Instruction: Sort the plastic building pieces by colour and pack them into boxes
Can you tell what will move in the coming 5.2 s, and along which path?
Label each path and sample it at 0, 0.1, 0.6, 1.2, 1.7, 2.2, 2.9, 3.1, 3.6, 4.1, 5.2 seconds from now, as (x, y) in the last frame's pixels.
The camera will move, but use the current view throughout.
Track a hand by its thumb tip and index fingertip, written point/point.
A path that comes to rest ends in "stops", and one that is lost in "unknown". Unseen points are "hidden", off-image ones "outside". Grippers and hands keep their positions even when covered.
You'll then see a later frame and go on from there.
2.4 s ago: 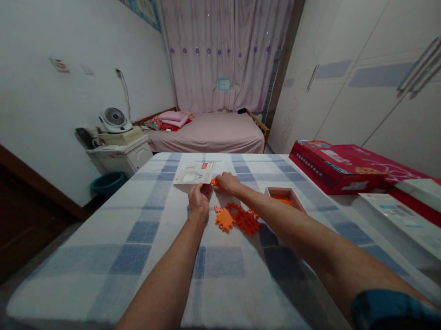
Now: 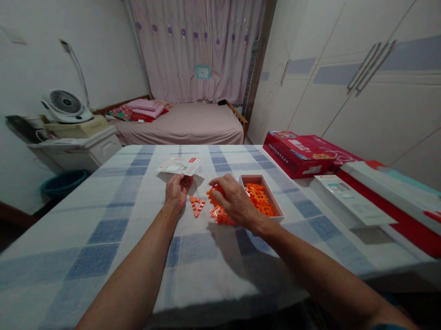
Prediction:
white lid with light bulb picture: (180, 166) (181, 165) (180, 164) (180, 166) (179, 166) (180, 165) (180, 165) (179, 166) (181, 166) (180, 165) (199, 161)
solid orange square piece: (216, 195) (240, 188) (253, 193) hidden hidden hidden hidden hidden hidden hidden hidden
orange lattice pieces: (222, 215) (222, 215) (222, 215) (222, 215) (221, 217) (219, 227) (256, 189) (253, 189) (255, 189) (255, 189) hidden
orange triangle piece: (197, 205) (197, 205) (197, 205) (197, 205) (197, 205) (197, 205) (197, 205) (197, 205) (203, 203) (209, 201) (258, 187)
left hand: (186, 173)/(184, 175) (186, 173)/(184, 175) (186, 174)/(184, 174) (185, 175)/(184, 175) (186, 174)/(184, 175) (186, 175)/(184, 176) (186, 174)/(184, 175) (187, 174)/(184, 175) (187, 174)/(184, 176) (187, 174)/(184, 175) (203, 178)/(202, 178)
right hand: (216, 191)/(211, 187) (241, 179)/(233, 179) (246, 190)/(240, 186) (228, 194)/(228, 191) (226, 213)/(219, 209) (220, 233)/(213, 221) (259, 186)/(256, 179) (256, 184)/(253, 177) (186, 218)/(192, 203) (208, 205)/(202, 192) (261, 192)/(257, 186)

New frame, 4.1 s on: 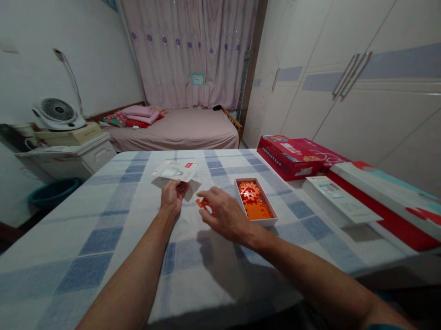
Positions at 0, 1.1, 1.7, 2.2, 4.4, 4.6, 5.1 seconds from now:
white lid with light bulb picture: (175, 171) (194, 167) (210, 171) (260, 195) (337, 198) (335, 197) (326, 195)
small white cardboard box: (255, 202) (255, 202) (255, 202) (252, 207) (337, 212) (332, 210) (325, 209)
orange triangle piece: (205, 205) (252, 190) hidden hidden hidden hidden hidden
left hand: (182, 179)/(180, 181) (199, 183)/(197, 183) (208, 190)/(208, 192) (251, 210)/(251, 213) (318, 216)/(310, 198) (265, 214)/(265, 200) (261, 211)/(260, 200)
right hand: (203, 209)/(198, 197) (255, 195)/(251, 189) (248, 193)/(243, 185) (270, 190)/(265, 183) (375, 221)/(379, 210) (353, 235)/(353, 221) (318, 209)/(343, 195)

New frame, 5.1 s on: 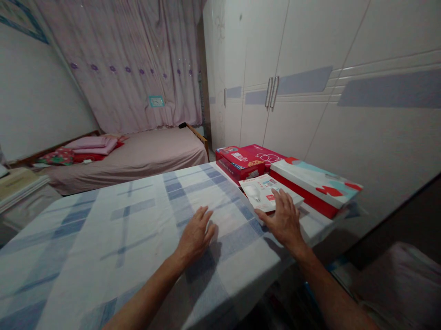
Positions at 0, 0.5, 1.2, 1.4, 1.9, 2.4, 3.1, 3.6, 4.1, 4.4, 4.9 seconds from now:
white lid with blue printed label: (284, 189) (284, 189) (279, 187) (281, 187) (285, 180) (288, 179) (282, 184) (280, 187) (278, 186) stops
left hand: (213, 224)/(214, 212) (249, 216)/(253, 201) (249, 219)/(249, 202) (244, 222)/(245, 205) (244, 224)/(247, 209) stops
right hand: (258, 208)/(273, 190) (256, 210)/(265, 195) (291, 205)/(289, 190) (289, 209)/(298, 191) (283, 207)/(296, 190) (291, 202)/(300, 190) (298, 198)/(293, 193) (293, 200)/(299, 192) (278, 206)/(284, 191) (276, 182)/(277, 173) (268, 183)/(268, 180)

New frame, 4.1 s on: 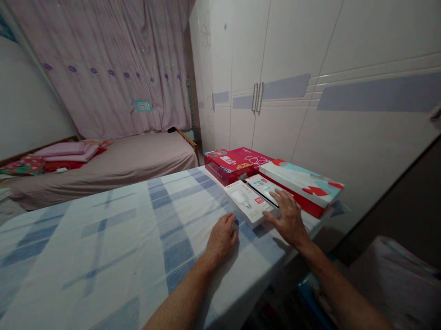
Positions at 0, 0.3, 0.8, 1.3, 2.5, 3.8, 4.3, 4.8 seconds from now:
left hand: (234, 231)/(237, 217) (234, 231)/(238, 217) (235, 231)/(237, 217) (232, 223)/(234, 210) (75, 259)/(70, 253) (74, 257)/(67, 255) (77, 257)/(69, 254) (78, 258)/(74, 255)
right hand: (268, 209)/(273, 193) (265, 184)/(266, 176) (257, 186)/(257, 183) (235, 191)/(230, 186) (199, 212)/(197, 208) (218, 194)/(222, 179) (235, 206)/(247, 190) (238, 209)/(243, 189)

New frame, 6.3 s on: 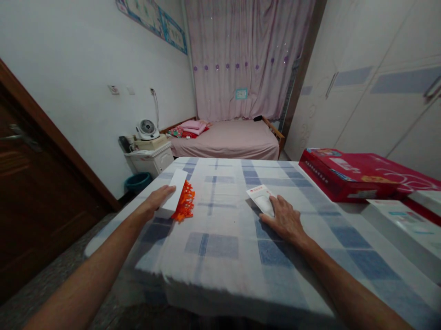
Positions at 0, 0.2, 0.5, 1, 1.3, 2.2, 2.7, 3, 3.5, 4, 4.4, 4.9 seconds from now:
white lid with light bulb picture: (265, 201) (262, 206) (263, 205) (292, 188) (262, 200) (230, 164) (226, 172) (231, 171) stops
small white cardboard box: (172, 193) (177, 195) (179, 178) (231, 191) (240, 195) (221, 167) (219, 169) stops
left hand: (177, 187)/(175, 189) (183, 192)/(171, 184) (183, 183)/(170, 169) (222, 185)/(231, 186) (230, 187)/(240, 191) (218, 188)/(225, 192) (218, 189)/(225, 191) (218, 189)/(223, 191) (221, 189)/(226, 191) (223, 192)/(226, 192) stops
right hand: (263, 214)/(270, 199) (262, 217)/(269, 202) (264, 216)/(267, 209) (303, 195)/(299, 190) (264, 193)/(258, 191) (227, 167)/(229, 165) (231, 169)/(234, 164) (214, 182)/(210, 180) (235, 179)/(231, 166) (411, 241)/outside (419, 247)/(440, 242) (412, 238)/outside

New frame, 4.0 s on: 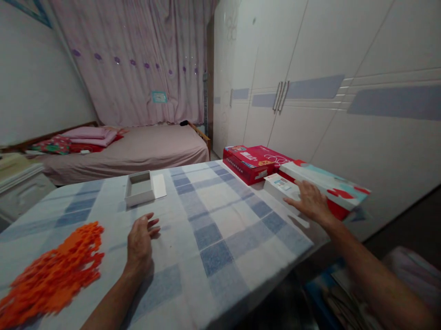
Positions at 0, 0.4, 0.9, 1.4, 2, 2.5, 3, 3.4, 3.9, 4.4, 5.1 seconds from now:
white lid with blue printed label: (285, 187) (287, 188) (285, 187) (307, 175) (189, 182) (172, 185) stops
long white cardboard box: (283, 198) (283, 198) (283, 198) (283, 198) (283, 198) (283, 195) (262, 197) (173, 207) (125, 224) (107, 219) (109, 209)
bunch of purple building pieces: hidden hidden hidden (286, 193) (286, 193) (286, 193) (256, 196) (150, 218) (79, 246) (62, 261) (73, 266)
left hand: (146, 218)/(153, 215) (148, 219)/(153, 217) (148, 218)/(155, 217) (149, 218)/(157, 217) (151, 216)/(159, 217) (152, 216)/(161, 218) (153, 214)/(163, 216) (86, 227)/(94, 216) (39, 269)/(56, 255) (38, 265)/(56, 247) (13, 273)/(26, 257)
right hand: (286, 197)/(295, 183) (289, 198)/(295, 191) (286, 194)/(296, 188) (316, 186)/(311, 195) (193, 187)/(192, 189) (282, 204)/(284, 193) (268, 211)/(269, 206) (177, 220)/(179, 223) (80, 236)/(104, 226) (25, 250)/(58, 236) (22, 246)/(62, 236)

